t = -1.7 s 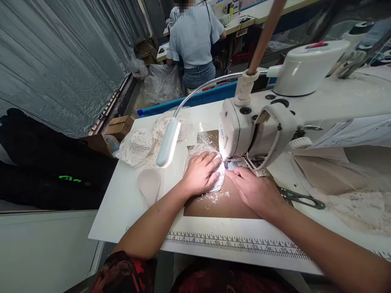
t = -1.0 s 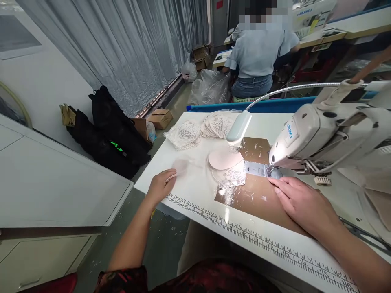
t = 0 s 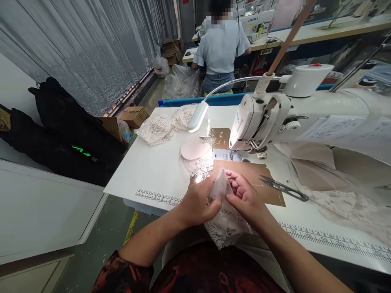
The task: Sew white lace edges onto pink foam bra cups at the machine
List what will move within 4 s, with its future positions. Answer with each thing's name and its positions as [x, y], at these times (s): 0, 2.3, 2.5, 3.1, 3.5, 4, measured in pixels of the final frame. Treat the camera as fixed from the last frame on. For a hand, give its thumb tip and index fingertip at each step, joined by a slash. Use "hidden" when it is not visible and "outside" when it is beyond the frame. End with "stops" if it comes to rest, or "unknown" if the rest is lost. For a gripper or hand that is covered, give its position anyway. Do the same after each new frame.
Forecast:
pink foam bra cup with white lace: [224, 208] [228, 207] [232, 202] [224, 190] [225, 205] [219, 197]
left hand: [221, 198]/[226, 182] [206, 201]/[205, 200] [209, 199]/[212, 190] [195, 173]/[201, 187] [221, 207]/[219, 185] [222, 196]/[220, 189]
right hand: [222, 194]/[221, 172] [236, 200]/[244, 197] [235, 191]/[244, 177] [243, 187]/[244, 196] [223, 197]/[227, 200] [226, 185]/[231, 194]

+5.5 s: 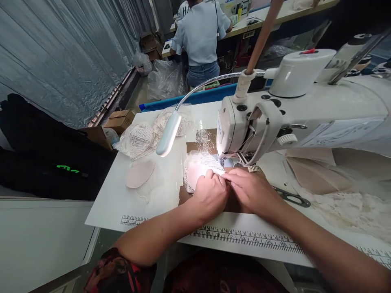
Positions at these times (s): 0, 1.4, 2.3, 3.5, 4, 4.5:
pink foam bra cup with white lace: [202, 170] [202, 164] [209, 200] [210, 194] [207, 190] [208, 187]
left hand: [228, 186]/[226, 196] [216, 168]/[220, 160] [201, 171]/[206, 165] [216, 179]/[224, 167] [211, 177]/[223, 167] [221, 189]/[219, 186]
right hand: [233, 181]/[224, 183] [237, 178]/[221, 170] [233, 185]/[223, 182] [236, 178]/[226, 175] [236, 180]/[224, 175] [239, 180]/[229, 177]

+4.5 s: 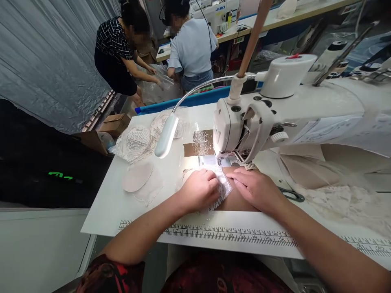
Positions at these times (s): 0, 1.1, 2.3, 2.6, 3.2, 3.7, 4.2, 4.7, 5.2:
pink foam bra cup with white lace: [206, 187] [207, 186] [205, 187] [205, 187] [205, 187] [204, 181] [200, 167] [199, 163] [199, 162]
left hand: [219, 189]/[217, 186] [214, 191]/[218, 190] [217, 195]/[225, 186] [214, 186]/[220, 175] [211, 186]/[216, 179] [208, 178]/[218, 168] [209, 170]/[218, 164] [209, 169]/[218, 166] [207, 168]/[217, 162]
right hand: [237, 179]/[226, 177] [242, 201]/[228, 196] [244, 195]/[229, 190] [245, 197]/[228, 191] [244, 196]/[229, 192] [238, 190]/[227, 189] [233, 177]/[223, 175] [234, 175]/[219, 167] [230, 174]/[218, 169]

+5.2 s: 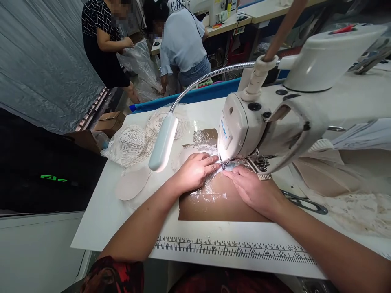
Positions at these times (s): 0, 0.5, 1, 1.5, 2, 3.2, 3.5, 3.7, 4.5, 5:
pink foam bra cup with white lace: [200, 165] [206, 188] [205, 188] [205, 180] [204, 173] [202, 169] stops
left hand: [210, 172]/[221, 165] [217, 183]/[209, 184] [219, 185]/[223, 174] [216, 181]/[224, 172] [219, 180]/[224, 172] [221, 188]/[226, 180] [222, 187]/[226, 179] [223, 187]/[226, 176] [221, 188]/[218, 187] [222, 191]/[216, 189]
right hand: [236, 179]/[222, 173] [239, 180]/[224, 174] [238, 181]/[224, 175] [238, 179]/[224, 174] [239, 182]/[225, 176] [239, 182]/[224, 175] [239, 180]/[226, 175] [239, 180]/[225, 173] [228, 184]/[223, 180] [230, 198]/[223, 196]

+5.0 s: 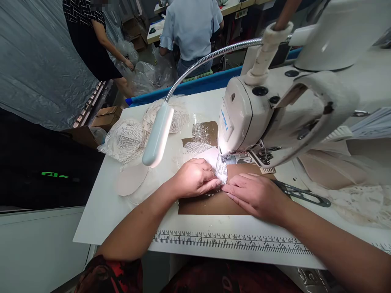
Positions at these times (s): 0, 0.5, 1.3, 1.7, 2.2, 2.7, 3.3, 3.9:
pink foam bra cup with white lace: [203, 164] [203, 164] [203, 164] [203, 164] [202, 162] [200, 158] stops
left hand: [222, 185]/[216, 183] [220, 180]/[215, 181] [224, 180]/[220, 180] [224, 185]/[223, 183] [224, 183]/[222, 182] [222, 173]/[222, 167] [218, 170]/[216, 173] [218, 176]/[215, 175]
right hand: [230, 192]/[223, 190] [235, 185]/[228, 183] [235, 183]/[229, 183] [235, 183]/[225, 178] [236, 182]/[226, 177] [236, 173]/[224, 165] [228, 173]/[227, 166] [233, 176]/[224, 172]

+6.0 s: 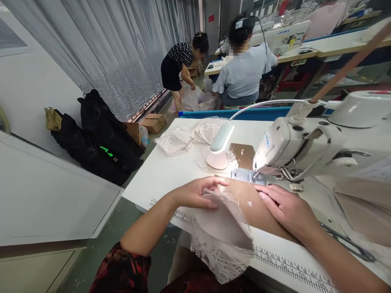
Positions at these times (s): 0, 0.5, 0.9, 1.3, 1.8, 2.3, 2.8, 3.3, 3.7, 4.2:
pink foam bra cup with sheer lace layer: [221, 232] [240, 207] [242, 207] [243, 204] [237, 198] [234, 194] [233, 193] [231, 189] stops
left hand: [216, 205]/[225, 185] [249, 182]/[241, 186] [247, 180]/[244, 182] [253, 194]/[255, 187] [249, 190]/[255, 179] [253, 200]/[255, 188] [250, 197]/[254, 188] [247, 190]/[252, 184] [246, 188]/[254, 188] [244, 189]/[256, 187]
right hand: [265, 194]/[255, 188] [261, 202]/[259, 207] [263, 198]/[256, 195] [262, 196]/[256, 189] [260, 193]/[256, 184] [267, 190]/[258, 188] [269, 196]/[255, 192] [268, 194]/[253, 186] stops

